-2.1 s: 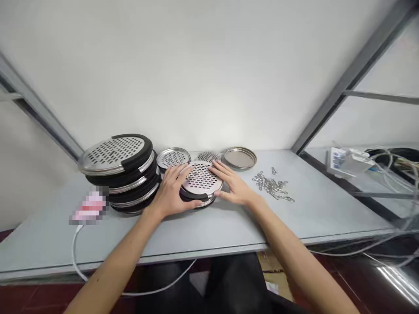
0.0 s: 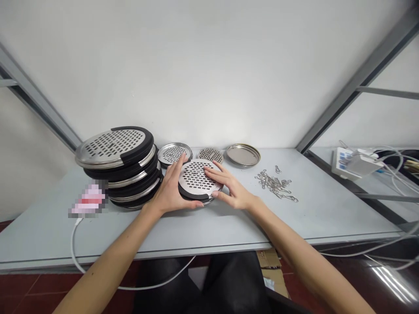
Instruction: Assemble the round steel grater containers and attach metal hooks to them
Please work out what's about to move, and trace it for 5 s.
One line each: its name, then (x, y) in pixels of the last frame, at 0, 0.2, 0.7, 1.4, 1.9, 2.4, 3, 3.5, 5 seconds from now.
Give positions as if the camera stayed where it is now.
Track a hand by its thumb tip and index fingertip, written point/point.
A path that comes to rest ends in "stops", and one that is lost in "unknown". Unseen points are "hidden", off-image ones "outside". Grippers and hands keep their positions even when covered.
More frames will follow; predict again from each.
steel grater container with black rim: (200, 179) (199, 179) (198, 179) (198, 179) (200, 180) (199, 180) (198, 181) (199, 175) (210, 161)
left hand: (202, 205)/(185, 153) (202, 205)/(185, 152) (203, 204)/(187, 153) (202, 207)/(193, 155) (200, 208)/(190, 159) (200, 203)/(188, 159) (200, 204)/(176, 154) (198, 201)/(187, 157) (180, 177)/(180, 157)
right hand: (212, 195)/(204, 171) (210, 195)/(203, 172) (210, 195)/(201, 171) (208, 196)/(200, 173) (213, 198)/(213, 160) (213, 201)/(212, 161) (212, 204)/(211, 162) (215, 193)/(215, 156) (228, 172)/(229, 160)

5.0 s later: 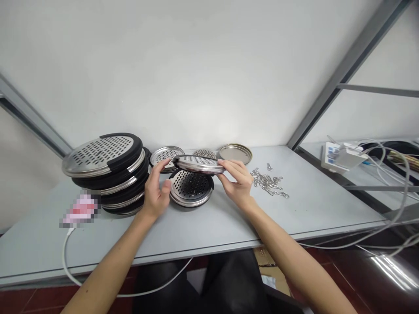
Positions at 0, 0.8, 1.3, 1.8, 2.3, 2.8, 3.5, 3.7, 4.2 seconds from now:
steel grater container with black rim: (199, 163) (192, 179) (194, 180) (193, 181) (193, 181) (193, 181) (194, 181) (200, 183) (216, 182)
steel grater container with black rim: (192, 188) (192, 188) (192, 188) (192, 188) (192, 188) (192, 188) (193, 202) (200, 204) (215, 204)
left hand: (170, 180)/(169, 161) (179, 180)/(182, 173) (180, 183)/(183, 174) (181, 185)/(183, 175) (179, 182)/(181, 172) (182, 185)/(179, 168) (192, 201)/(175, 172) (198, 206)/(181, 173) (214, 205)/(198, 172)
right hand: (218, 173)/(217, 161) (209, 195)/(201, 186) (216, 175)/(211, 174) (213, 173)/(208, 167) (211, 174)/(206, 166) (210, 176)/(204, 166) (211, 173)/(203, 168) (215, 171)/(207, 169) (235, 171)/(227, 179)

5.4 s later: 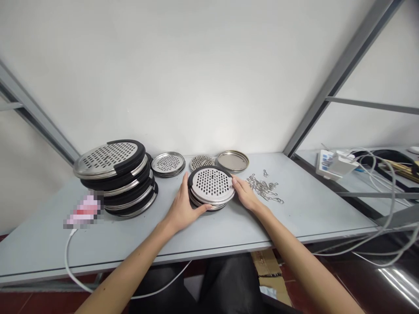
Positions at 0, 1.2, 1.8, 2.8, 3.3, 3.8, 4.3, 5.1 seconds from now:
steel grater container with black rim: (211, 184) (210, 173) (205, 180) (207, 184) (216, 183) (239, 179) (256, 178) (255, 178)
steel grater container with black rim: (211, 204) (209, 203) (209, 203) (207, 204) (216, 203) (238, 198) (254, 197) (250, 194)
left hand: (208, 205)/(186, 172) (199, 191)/(183, 167) (188, 180)/(189, 177) (203, 198)/(191, 174) (213, 207)/(197, 174) (235, 198)/(224, 171) (255, 197)/(242, 173) (186, 192)/(189, 191)
right hand: (232, 179)/(223, 171) (230, 179)/(228, 165) (234, 177)/(226, 166) (223, 201)/(223, 168) (232, 177)/(228, 168) (252, 171)/(247, 166) (270, 168)/(265, 166) (190, 178)/(185, 178)

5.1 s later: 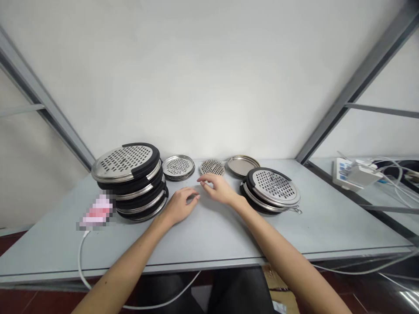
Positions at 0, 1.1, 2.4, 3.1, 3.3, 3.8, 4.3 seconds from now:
perforated steel lid: (178, 166) (179, 163) (204, 199) stops
left hand: (198, 197)/(201, 196) (195, 194)/(200, 193) (208, 216)/(201, 185) (207, 218)/(202, 193) (207, 218)/(201, 193) (206, 223)/(202, 194) (205, 221)/(201, 191)
right hand: (203, 182)/(197, 182) (190, 171)/(187, 174) (217, 211)/(217, 213) (218, 190)/(219, 177) (218, 189)/(219, 178) (221, 188)/(223, 179) (222, 188)/(222, 182)

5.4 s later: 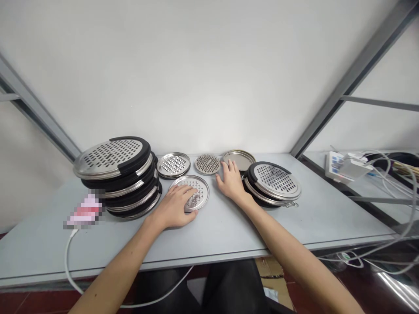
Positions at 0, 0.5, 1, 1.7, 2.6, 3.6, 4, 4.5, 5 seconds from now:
perforated steel lid: (190, 193) (184, 195) stops
plain steel base tray: (238, 160) (238, 161) (234, 164) (223, 181) (223, 193) stops
spiked steel grater disc: (207, 163) (207, 163) (207, 163) (207, 163) (207, 163) (207, 163) (210, 165) (222, 170) (224, 177)
left hand: (196, 211)/(199, 191) (198, 208)/(193, 189) (196, 207)/(201, 191) (198, 202)/(200, 191) (200, 212)/(208, 195) (202, 216)/(209, 196) stops
right hand: (218, 175)/(220, 163) (220, 174)/(223, 168) (229, 174)/(221, 168) (232, 183)/(228, 172) (219, 188)/(216, 182) (211, 193)/(212, 178) (213, 192)/(216, 177) (225, 179)/(218, 170) (221, 185)/(219, 171)

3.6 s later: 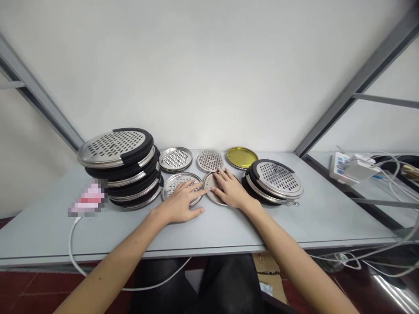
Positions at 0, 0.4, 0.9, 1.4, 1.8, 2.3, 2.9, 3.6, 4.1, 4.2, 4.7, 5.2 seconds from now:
spiked steel grater disc: (210, 160) (211, 160) (223, 165) (225, 172) (225, 172) (222, 171) (223, 176) (222, 172) (219, 178) (218, 182) (213, 183) (217, 182)
left hand: (201, 210)/(209, 191) (201, 211)/(208, 191) (201, 211)/(207, 190) (201, 211)/(207, 190) (201, 211)/(206, 190) (201, 211)/(206, 189) (201, 210)/(207, 190) (201, 211)/(207, 191) (203, 214)/(211, 200) (204, 216)/(212, 201) (212, 219)/(220, 201) (200, 189)/(205, 183)
right hand: (212, 188)/(213, 174) (214, 186)/(217, 172) (226, 175)/(219, 165) (222, 181)/(221, 167) (223, 179)/(221, 174) (226, 175)/(223, 173) (223, 185)/(221, 181) (235, 173)/(230, 171) (237, 182)/(234, 181) (239, 186)/(236, 185) (230, 188)/(225, 188) (232, 187)/(230, 187)

